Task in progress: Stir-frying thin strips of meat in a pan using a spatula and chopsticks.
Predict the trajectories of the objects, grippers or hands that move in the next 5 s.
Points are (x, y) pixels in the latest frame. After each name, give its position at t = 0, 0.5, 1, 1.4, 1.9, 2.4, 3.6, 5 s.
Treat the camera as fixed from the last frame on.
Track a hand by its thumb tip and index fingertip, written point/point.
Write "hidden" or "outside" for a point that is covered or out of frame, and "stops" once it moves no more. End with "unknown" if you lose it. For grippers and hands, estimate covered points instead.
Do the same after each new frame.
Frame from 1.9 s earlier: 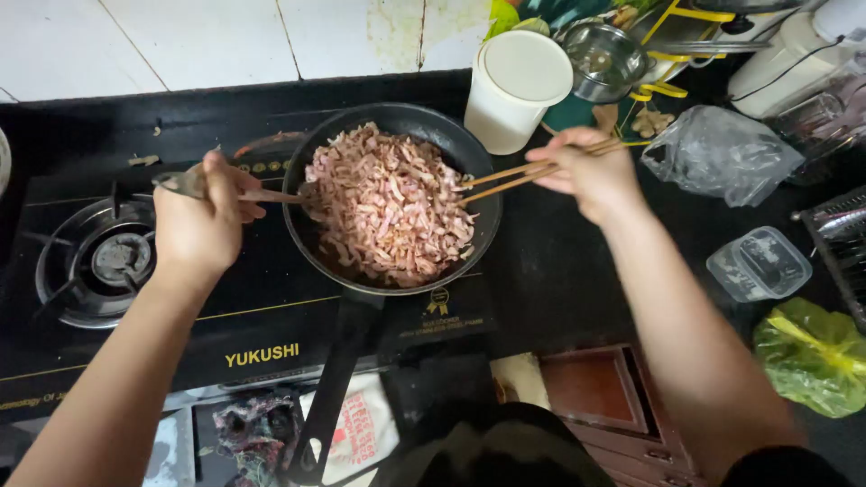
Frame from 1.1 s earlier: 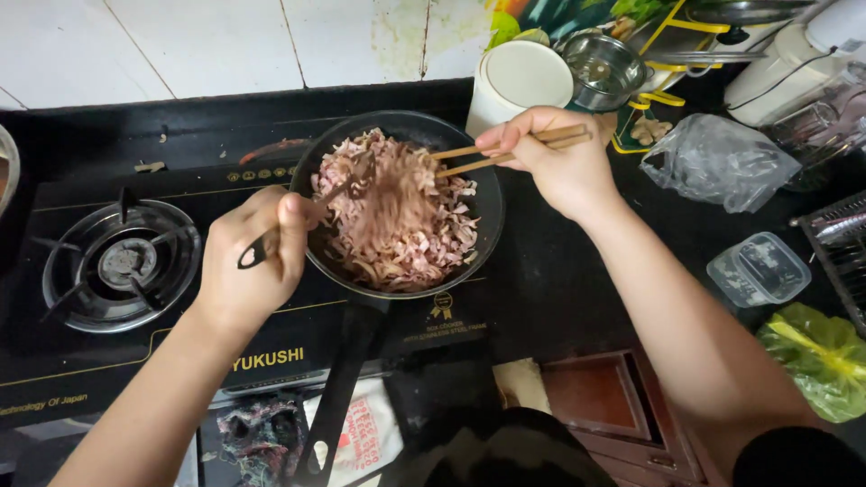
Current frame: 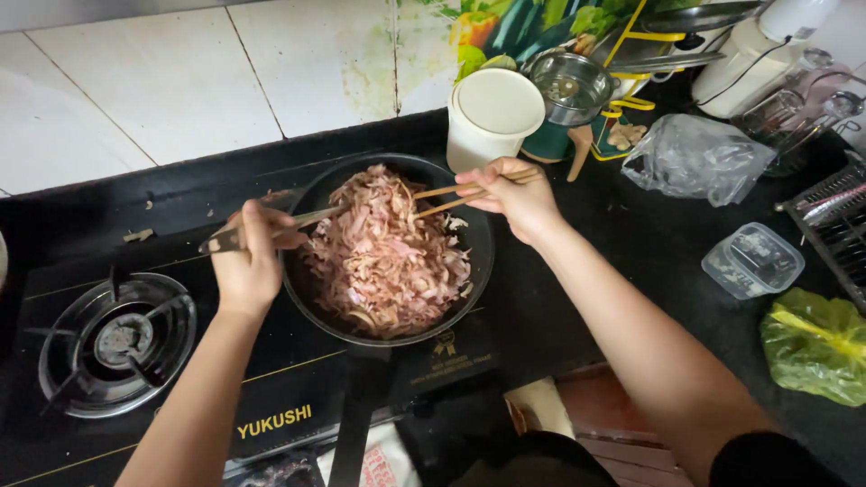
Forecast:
slotted metal spatula: (287, 225) (288, 255) (347, 285) (359, 295) (343, 208) (360, 214) (309, 266) (290, 261)
pair of wooden chopsticks: (471, 191) (484, 205) (445, 288) (465, 281) (500, 184) (467, 168) (511, 193) (509, 193)
pile of thin meat strips: (386, 253) (388, 247) (393, 245) (391, 240) (403, 244) (402, 251) (395, 244) (393, 250)
left hand: (249, 205)/(297, 227) (264, 227)/(302, 255) (349, 280)/(339, 287) (379, 309)/(364, 304) (357, 225)/(348, 221) (375, 211)/(360, 220) (322, 271)/(307, 278) (291, 255)/(275, 274)
right hand: (476, 171)/(486, 183) (481, 197)/(493, 215) (441, 291)/(446, 308) (461, 286)/(457, 304) (496, 179)/(490, 184) (475, 151)/(483, 162) (520, 186)/(516, 193) (511, 188)/(508, 198)

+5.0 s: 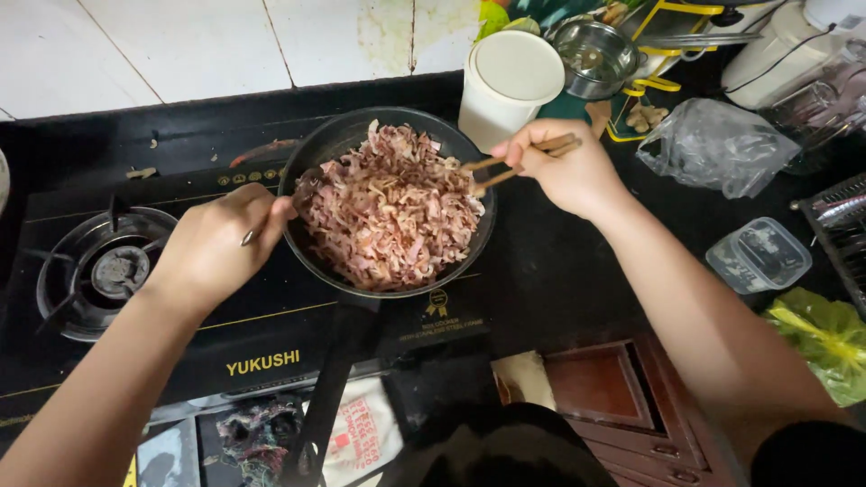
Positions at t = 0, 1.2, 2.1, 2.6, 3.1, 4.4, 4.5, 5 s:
slotted metal spatula: (281, 210) (327, 213) (278, 223) (320, 232) (354, 212) (285, 190) (278, 194) (269, 226)
pair of wooden chopsticks: (517, 161) (455, 201) (410, 262) (438, 269) (432, 268) (527, 196) (527, 211) (483, 252)
left hand: (283, 203)/(265, 221) (324, 189)/(329, 208) (272, 215)/(292, 229) (326, 213)/(318, 237) (351, 193)/(349, 217) (280, 160)/(285, 188) (265, 143)/(283, 190) (228, 196)/(275, 222)
right hand: (519, 156)/(515, 167) (447, 199)/(444, 210) (414, 289)/(424, 312) (435, 283)/(442, 305) (449, 299)/(471, 317) (530, 182)/(510, 184) (530, 196)/(512, 200) (487, 244)/(482, 254)

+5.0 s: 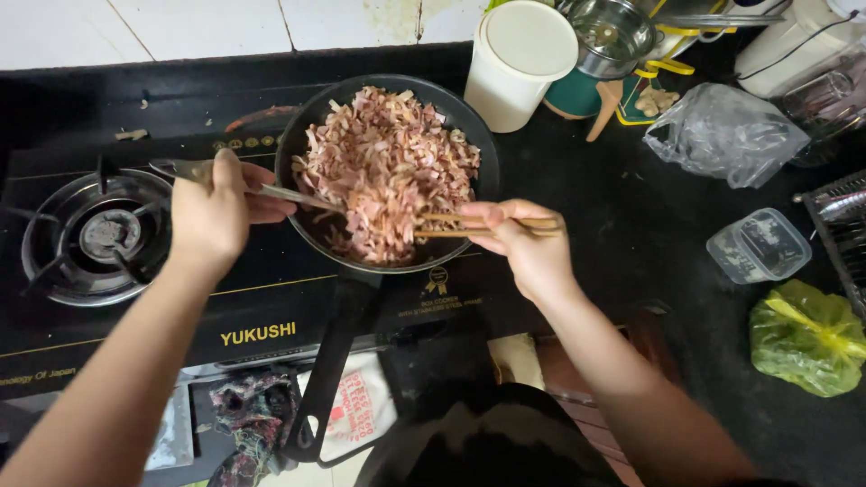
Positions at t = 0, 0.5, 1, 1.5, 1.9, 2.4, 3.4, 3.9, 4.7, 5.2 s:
slotted metal spatula: (264, 189) (275, 166) (275, 172) (259, 180) (285, 197) (309, 198) (296, 172) (238, 123) (263, 164) (255, 180)
pair of wooden chopsticks: (484, 225) (496, 162) (486, 234) (435, 220) (432, 206) (416, 253) (516, 151) (541, 145) (495, 131) (530, 180)
left hand: (220, 156)/(270, 186) (237, 127)/(291, 163) (248, 148)/(281, 182) (227, 165)/(257, 190) (256, 189)/(295, 204) (288, 193)/(312, 209) (306, 167)/(288, 182) (218, 65)/(246, 122) (231, 126)/(265, 171) (232, 139)/(250, 188)
right hand: (488, 217)/(483, 226) (503, 151)/(504, 168) (498, 241)/(490, 249) (446, 247)/(437, 254) (417, 226)/(421, 234) (422, 265)/(427, 290) (518, 149)/(499, 157) (559, 120)/(555, 115) (507, 124)/(515, 132) (545, 155)/(536, 152)

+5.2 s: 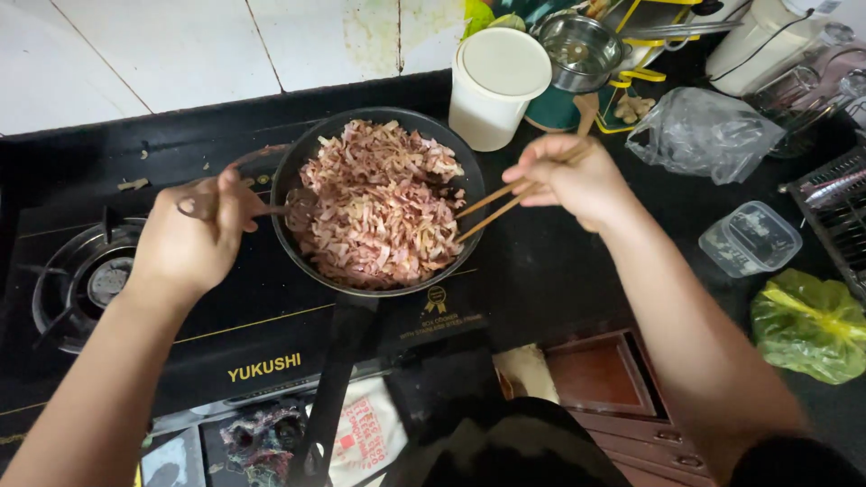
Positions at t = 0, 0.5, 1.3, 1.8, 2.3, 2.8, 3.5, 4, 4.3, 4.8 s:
slotted metal spatula: (257, 210) (251, 203) (270, 218) (273, 245) (285, 238) (310, 263) (310, 287) (299, 311) (306, 323) (336, 278)
pair of wooden chopsticks: (517, 192) (459, 203) (421, 267) (451, 204) (459, 194) (485, 260) (428, 273) (437, 267) (451, 225) (445, 261)
pile of thin meat strips: (380, 204) (382, 204) (385, 201) (380, 202) (382, 201) (382, 203) (371, 205) (361, 212) (360, 216) (394, 199)
left hand: (234, 172)/(253, 217) (211, 175)/(262, 194) (238, 197)/(266, 228) (235, 234)/(281, 253) (256, 231)/(290, 250) (330, 303)/(320, 286) (316, 340)/(325, 314) (305, 364)/(318, 335) (316, 377)/(324, 344) (346, 312)/(365, 297)
right hand: (528, 168)/(520, 166) (464, 195)/(460, 202) (434, 286)/(419, 298) (448, 219)/(435, 236) (459, 205)/(444, 222) (507, 292)/(493, 301) (436, 293)/(427, 308) (443, 283)/(427, 293) (461, 244)/(452, 255) (441, 269)/(436, 297)

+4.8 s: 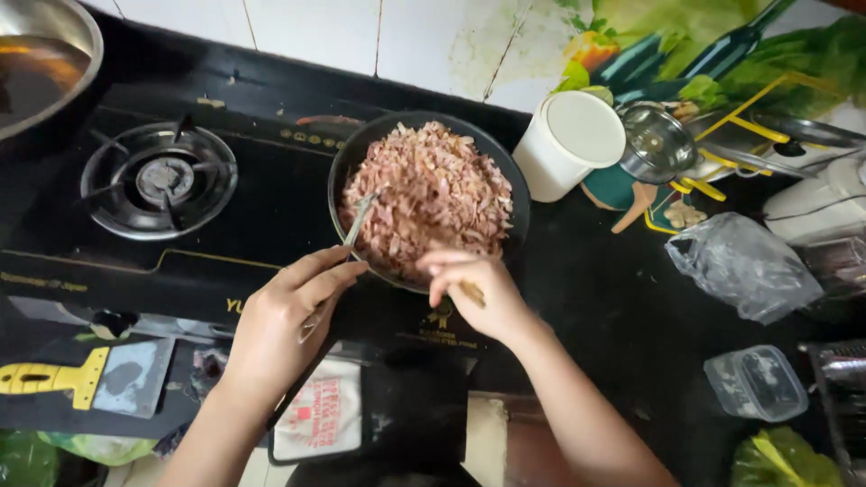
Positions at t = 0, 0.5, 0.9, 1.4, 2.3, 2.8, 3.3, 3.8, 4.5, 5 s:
slotted metal spatula: (346, 246) (365, 154) (395, 147) (348, 178) (334, 159) (403, 115) (341, 156) (362, 200) (356, 121) (339, 117)
pair of wooden chopsticks: (449, 273) (555, 215) (536, 185) (488, 198) (523, 224) (535, 191) (489, 200) (431, 235) (526, 168) (509, 171)
pile of thin meat strips: (426, 198) (433, 191) (416, 204) (399, 195) (399, 186) (410, 200) (403, 182) (399, 180) (405, 200) (401, 199)
left hand: (343, 281)/(365, 273) (371, 164)/(385, 155) (406, 151)/(411, 151) (339, 195)/(350, 197) (316, 182)/(338, 177) (411, 115)/(419, 120) (334, 161)/(346, 163) (349, 234)/(367, 225) (353, 122)/(370, 121) (345, 115)/(354, 113)
right hand: (443, 279)/(429, 303) (562, 217)/(551, 219) (557, 178)/(550, 176) (493, 197)/(483, 221) (531, 224)/(516, 224) (552, 185)/(556, 180) (491, 204)/(485, 232) (428, 243)/(424, 264) (551, 159)/(551, 156) (529, 158)/(541, 171)

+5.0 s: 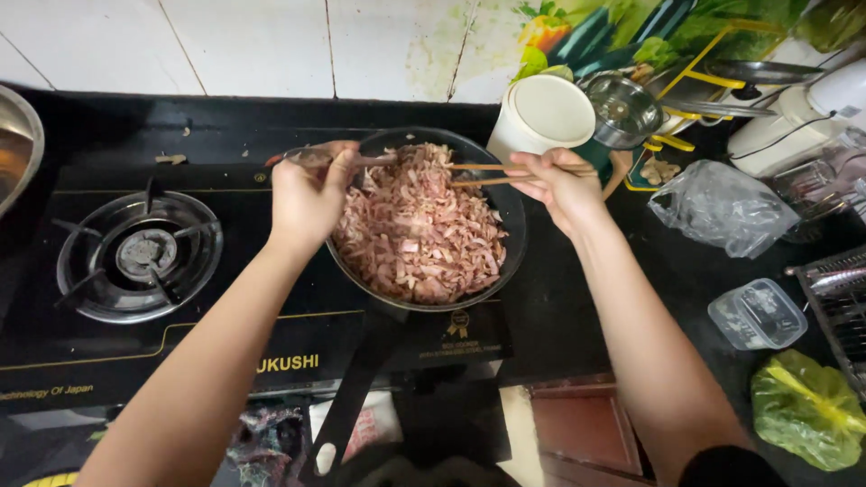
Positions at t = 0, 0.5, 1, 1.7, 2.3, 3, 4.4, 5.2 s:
slotted metal spatula: (345, 161) (383, 264) (381, 248) (382, 239) (357, 175) (305, 195) (302, 189) (332, 192)
pair of wooden chopsticks: (514, 173) (504, 293) (476, 271) (481, 257) (557, 196) (518, 262) (535, 279) (536, 239)
left hand: (351, 158)/(359, 154) (368, 302)/(392, 291) (381, 291)/(395, 266) (382, 279)/(396, 262) (369, 176)/(357, 179) (286, 174)/(305, 186) (299, 167)/(310, 191) (313, 172)/(334, 178)
right hand: (531, 156)/(546, 166) (515, 314)/(509, 339) (482, 281)/(478, 303) (482, 267)/(480, 289) (558, 180)/(550, 175) (532, 252)/(534, 263) (545, 264)/(537, 268) (542, 233)/(538, 243)

